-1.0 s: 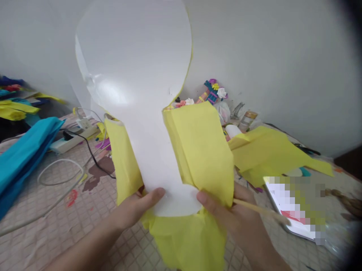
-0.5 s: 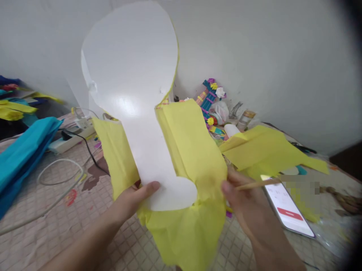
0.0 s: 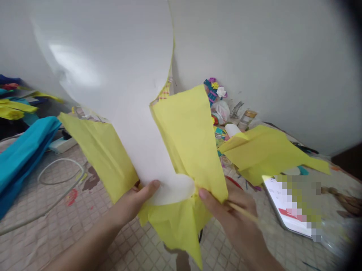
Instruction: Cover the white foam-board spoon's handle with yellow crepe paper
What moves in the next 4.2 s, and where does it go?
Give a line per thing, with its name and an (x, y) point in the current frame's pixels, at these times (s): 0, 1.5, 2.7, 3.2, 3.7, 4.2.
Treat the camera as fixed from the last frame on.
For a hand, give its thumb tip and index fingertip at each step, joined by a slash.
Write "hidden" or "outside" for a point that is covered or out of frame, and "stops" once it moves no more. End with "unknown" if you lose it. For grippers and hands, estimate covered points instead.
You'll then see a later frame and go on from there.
foam-board spoon with yellow crepe paper: (136, 128) hidden hidden hidden hidden (154, 136)
thin wooden stick: (252, 218) (189, 200) (183, 209) (194, 199) (223, 178) hidden
right hand: (203, 190)/(199, 201) (206, 220)/(191, 207) (195, 225)/(186, 232) (204, 214)/(200, 200) (222, 191)/(220, 181) (247, 246)/(237, 219)

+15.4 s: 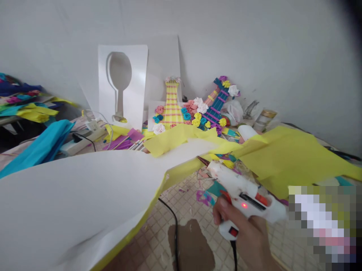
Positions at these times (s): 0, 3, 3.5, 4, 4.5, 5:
foam-board spoon with yellow crepe paper: hidden (109, 151) (112, 150) (116, 148) (152, 139) (162, 149)
white hot glue gun: (243, 194) (179, 171) stops
right hand: (218, 199)/(224, 226) (217, 173)/(214, 175) (230, 190)/(242, 189) (201, 173)/(190, 169) (207, 137)/(210, 144) (200, 145)/(200, 153)

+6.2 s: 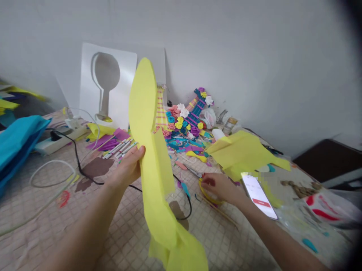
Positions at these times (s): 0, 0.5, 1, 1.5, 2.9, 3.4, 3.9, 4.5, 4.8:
foam-board spoon with yellow crepe paper: (148, 151) (156, 153) (161, 155) (169, 158) hidden hidden (165, 154) stops
thin wooden stick: (218, 210) (222, 208) (187, 157) (192, 170) (178, 187) (171, 197) (168, 200) (177, 186) (169, 197)
left hand: (144, 148)/(156, 147) (152, 148)/(162, 153) (156, 153)/(168, 162) (167, 153)/(175, 167) unknown
right hand: (204, 183)/(205, 187) (224, 209)/(224, 215) (192, 165)/(189, 164) (196, 178)/(193, 172) (187, 191)/(182, 187) (183, 197)/(177, 195) (180, 201)/(174, 198) (185, 194)/(180, 189) (181, 200)/(175, 196)

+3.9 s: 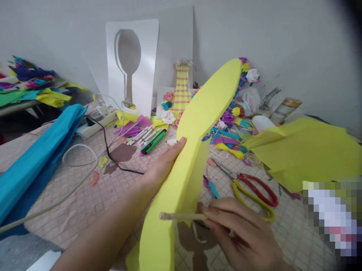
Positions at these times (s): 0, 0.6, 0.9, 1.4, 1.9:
foam-board spoon with yellow crepe paper: (191, 147) (193, 148) (194, 149) (199, 159) (201, 159)
thin wooden stick: (195, 217) (209, 196) (197, 211) (225, 174) (226, 179)
left hand: (187, 139)/(201, 160) (189, 140)/(200, 160) (191, 141)/(203, 165) (198, 150)/(207, 170) (199, 151)/(207, 170)
right hand: (212, 217)/(203, 213) (218, 206)/(213, 201) (213, 214)/(205, 210) (230, 185)/(228, 180) (232, 188)/(230, 182)

